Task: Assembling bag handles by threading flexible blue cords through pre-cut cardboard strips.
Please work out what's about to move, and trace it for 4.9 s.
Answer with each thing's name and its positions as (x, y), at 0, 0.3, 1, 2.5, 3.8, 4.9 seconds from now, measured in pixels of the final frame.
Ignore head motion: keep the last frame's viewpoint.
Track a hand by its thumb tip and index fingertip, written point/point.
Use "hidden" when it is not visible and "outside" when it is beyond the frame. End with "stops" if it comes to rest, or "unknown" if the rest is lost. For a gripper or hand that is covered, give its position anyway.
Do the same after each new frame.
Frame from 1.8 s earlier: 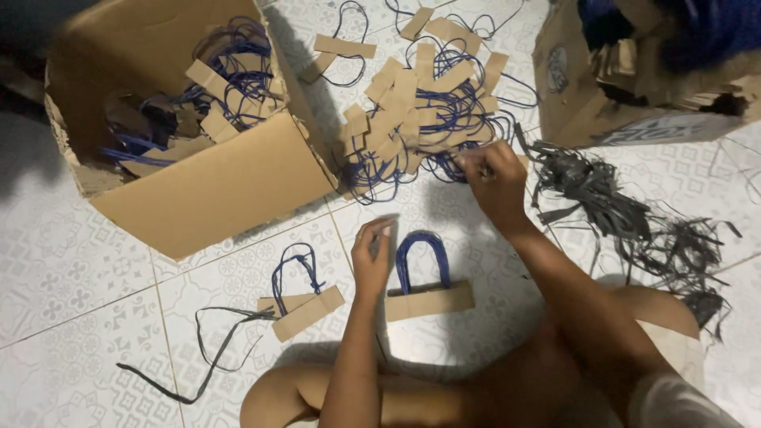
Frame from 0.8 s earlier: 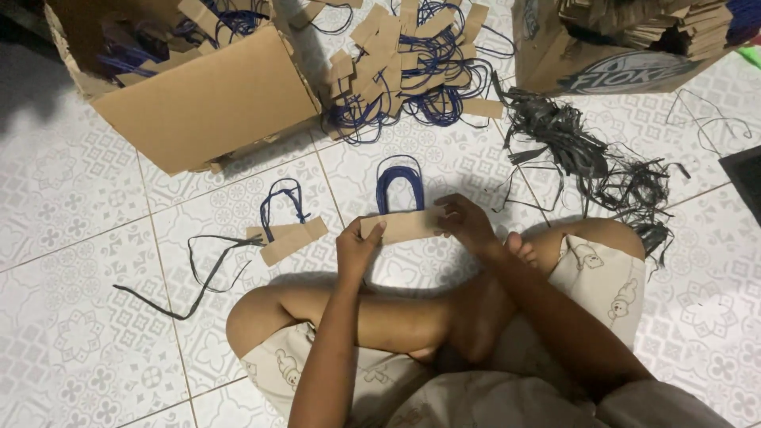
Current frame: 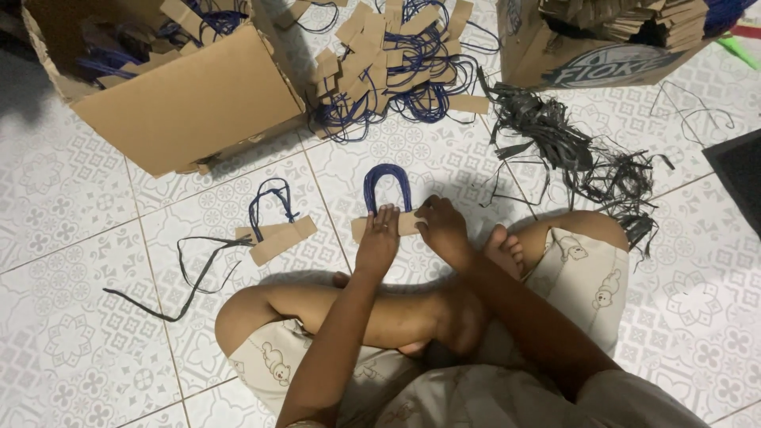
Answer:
cardboard strip with blue cord handle: hidden hidden hidden (378, 101) (384, 211) (387, 217)
left hand: (397, 234)/(398, 208) (401, 238)/(401, 208) (412, 237)/(398, 206) (368, 169)/(363, 161) (370, 198)/(366, 198) (405, 226)/(404, 199)
right hand: (420, 223)/(418, 217) (422, 228)/(419, 215) (422, 234)/(416, 199) (382, 118)/(377, 117) (426, 206)/(425, 198) (417, 231)/(414, 209)

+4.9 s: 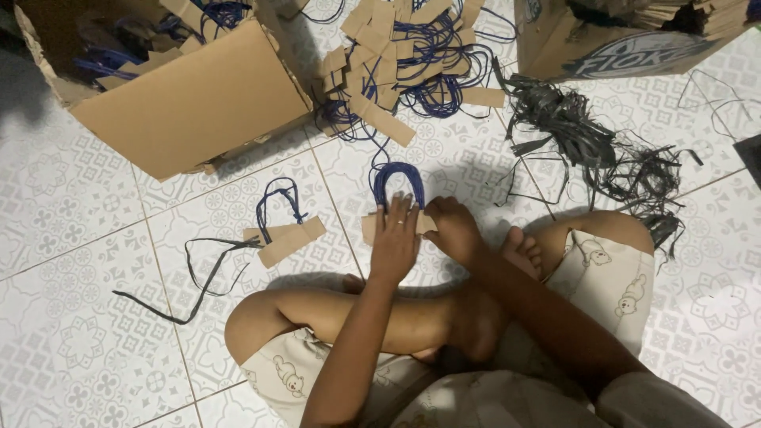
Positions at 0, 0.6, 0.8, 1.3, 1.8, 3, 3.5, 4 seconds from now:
cardboard strip with blue cord handle: (400, 222) (402, 226) (405, 223) (402, 225) (403, 220) (425, 215) stops
cardboard strip with blue cord handle: (383, 121) (383, 121) (383, 121) (383, 121) (383, 121) (383, 119) (389, 115) (383, 210)
left hand: (418, 232)/(417, 205) (431, 240)/(414, 211) (432, 239)/(416, 209) (431, 241)/(418, 210) (432, 240)/(417, 210) (430, 240)/(416, 208) (425, 206)/(410, 181) (379, 208)/(377, 176)
right hand: (430, 237)/(427, 214) (399, 194)/(414, 162) (414, 169)/(415, 163) (406, 178)/(400, 166) (413, 176)/(399, 159) (411, 143)/(411, 123) (413, 135)/(415, 127) (429, 202)/(429, 202)

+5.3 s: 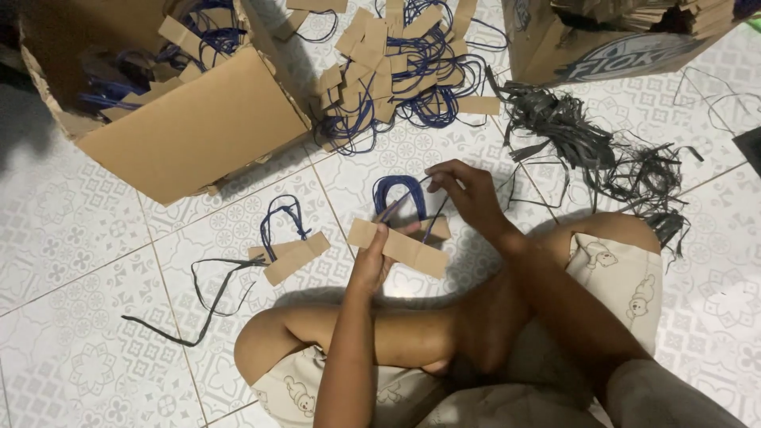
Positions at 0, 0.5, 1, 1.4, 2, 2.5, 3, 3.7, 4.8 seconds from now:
left hand: (382, 221)/(393, 215) (400, 218)/(408, 205) (404, 213)/(402, 214) (383, 222)/(408, 213) (371, 215)/(389, 200) (391, 219)/(403, 204) (383, 219)/(400, 205) (389, 221)/(406, 208) (385, 216)/(398, 199)
right hand: (436, 176)/(426, 174) (438, 191)/(435, 189) (433, 190)/(430, 189) (423, 180)/(424, 182) (434, 186)/(428, 179) (438, 164)/(425, 178) (425, 183)/(422, 181) (417, 185)/(416, 184) (424, 190)/(421, 191)

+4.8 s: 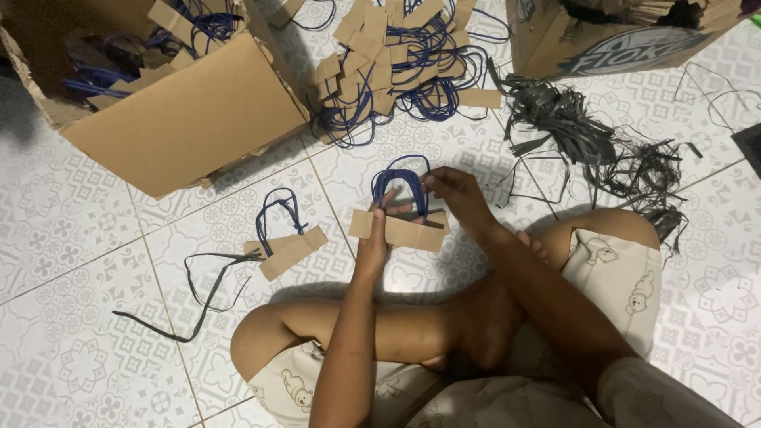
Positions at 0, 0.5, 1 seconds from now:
left hand: (384, 204)/(398, 187) (366, 207)/(382, 190) (370, 208)/(390, 194)

